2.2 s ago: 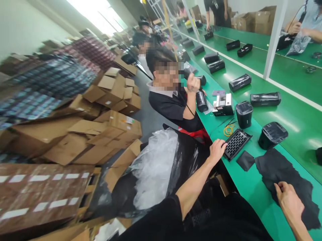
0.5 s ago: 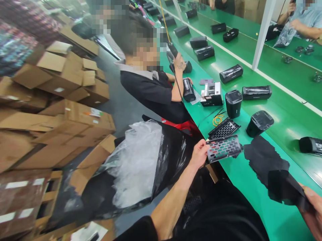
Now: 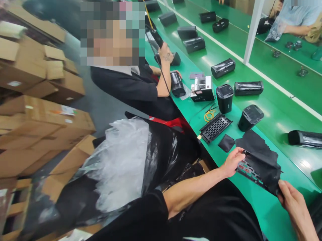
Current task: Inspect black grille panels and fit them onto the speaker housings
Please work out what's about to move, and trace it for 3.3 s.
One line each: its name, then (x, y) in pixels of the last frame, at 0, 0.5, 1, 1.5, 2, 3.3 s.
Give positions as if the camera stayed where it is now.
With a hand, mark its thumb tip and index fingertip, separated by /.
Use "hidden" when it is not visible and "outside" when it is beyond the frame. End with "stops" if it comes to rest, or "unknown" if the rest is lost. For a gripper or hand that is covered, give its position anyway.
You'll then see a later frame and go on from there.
black perforated grille panel: (256, 174) (268, 182) (262, 183) (262, 185) (263, 184) (269, 183)
black mesh cloth sheet: (262, 167) (270, 178) (262, 183) (263, 185) (264, 184) (270, 183)
left hand: (248, 156)/(244, 154) (256, 156)/(252, 156) (255, 170)/(255, 164) (256, 167)/(257, 163) (253, 168)/(258, 163) (257, 166)/(261, 163)
right hand: (277, 179)/(279, 194) (289, 188)/(286, 186) (276, 191)/(275, 191) (278, 195)/(278, 196) (279, 194)/(281, 197) unknown

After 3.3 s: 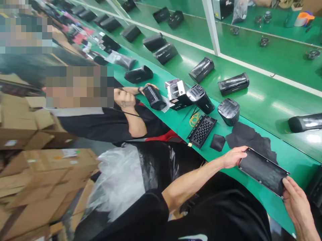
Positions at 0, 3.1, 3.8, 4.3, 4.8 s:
black perforated grille panel: (263, 172) (277, 152) (284, 151) (290, 159) (277, 177)
black speaker housing: (306, 123) (301, 145) (304, 144) (300, 148) (284, 168)
left hand: (249, 158)/(253, 153) (275, 148)/(290, 138) (287, 147)/(295, 119) (286, 161)/(308, 161) (260, 159)/(267, 132)

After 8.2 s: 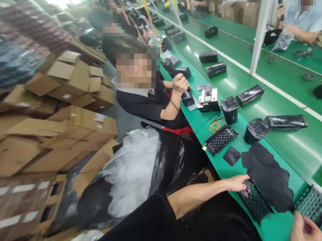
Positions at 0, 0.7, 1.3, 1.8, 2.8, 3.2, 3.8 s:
black perforated grille panel: (256, 199) (253, 198) (253, 201) (261, 204) (275, 211) (275, 212) (287, 200)
black mesh cloth sheet: hidden (268, 185) (254, 199) (261, 202) (274, 211) (273, 211) (285, 200)
left hand: (247, 191)/(254, 184) (259, 172)/(262, 166) (247, 186)/(247, 179) (255, 183)/(253, 179) (265, 183)/(259, 181) (264, 182)/(260, 180) (261, 186)/(276, 177)
right hand: (293, 203)/(297, 205) (266, 164)/(265, 172) (267, 206)/(272, 215) (280, 210)/(279, 211) (296, 224)/(293, 218) (296, 225)/(292, 218) (299, 217)/(299, 211)

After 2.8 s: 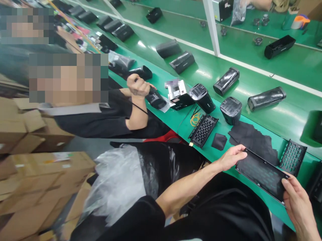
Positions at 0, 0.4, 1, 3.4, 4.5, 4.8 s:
black perforated grille panel: (262, 174) (263, 175) (269, 161) (264, 166) (282, 170) (291, 174)
black mesh cloth sheet: (262, 174) (263, 175) (269, 162) hidden hidden hidden
black speaker housing: (267, 98) (267, 98) (267, 98) (279, 160) (289, 165) (301, 174)
left hand: (250, 155)/(246, 155) (249, 154)/(247, 154) (244, 159)/(259, 146) (272, 161)/(281, 148) (265, 149)/(270, 122) (260, 147)/(274, 150)
right hand: (281, 177)/(279, 173) (281, 177)/(279, 173) (282, 170)/(283, 166) (279, 164)/(305, 136) (299, 184)/outside unknown

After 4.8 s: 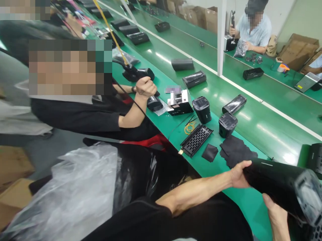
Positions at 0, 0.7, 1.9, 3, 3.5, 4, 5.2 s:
black perforated grille panel: (274, 187) (261, 184) (255, 192) (256, 194) (279, 136) hidden (302, 143)
black speaker housing: (282, 185) (262, 180) (255, 191) (254, 196) (279, 138) hidden (300, 144)
left hand: (249, 162)/(261, 166) (257, 192)/(263, 159) (242, 174)/(243, 161) (243, 183)/(242, 164) (242, 161)/(237, 158) (220, 159)/(219, 161) (242, 161)/(240, 164)

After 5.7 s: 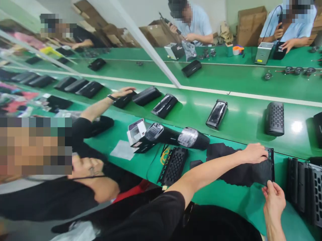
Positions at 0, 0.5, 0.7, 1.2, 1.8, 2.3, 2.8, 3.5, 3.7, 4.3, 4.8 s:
black perforated grille panel: (267, 166) (263, 166) (259, 168) (245, 184) (237, 191) (234, 190) (242, 197) (239, 198) (239, 199) (240, 196) (240, 196)
black mesh cloth sheet: (262, 167) (258, 169) (255, 170) (245, 185) (240, 188) (220, 200) (248, 196) (244, 194) stops
left hand: (265, 160)/(264, 160) (261, 154)/(260, 152) (252, 153)/(251, 153) (236, 169)/(231, 166) (229, 174)/(227, 168) (236, 178)/(237, 177) (230, 175)/(234, 172) (231, 190)/(231, 184) stops
right hand: (267, 180)/(272, 186) (267, 178)/(270, 185) (270, 180)/(271, 185) (261, 190)/(264, 182) (259, 216)/(256, 206) (232, 203)/(234, 199) (262, 195)/(268, 195) (256, 194)/(263, 197) (257, 194)/(264, 197) (259, 192)/(264, 193) (258, 193)/(266, 199)

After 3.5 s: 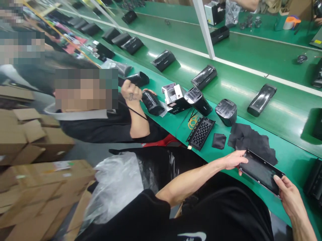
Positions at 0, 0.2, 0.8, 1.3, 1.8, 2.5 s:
left hand: (251, 165)/(250, 161) (249, 164)/(249, 160) (251, 163)/(248, 159) (250, 164)/(249, 160) (247, 166)/(250, 160) (251, 153)/(253, 154)

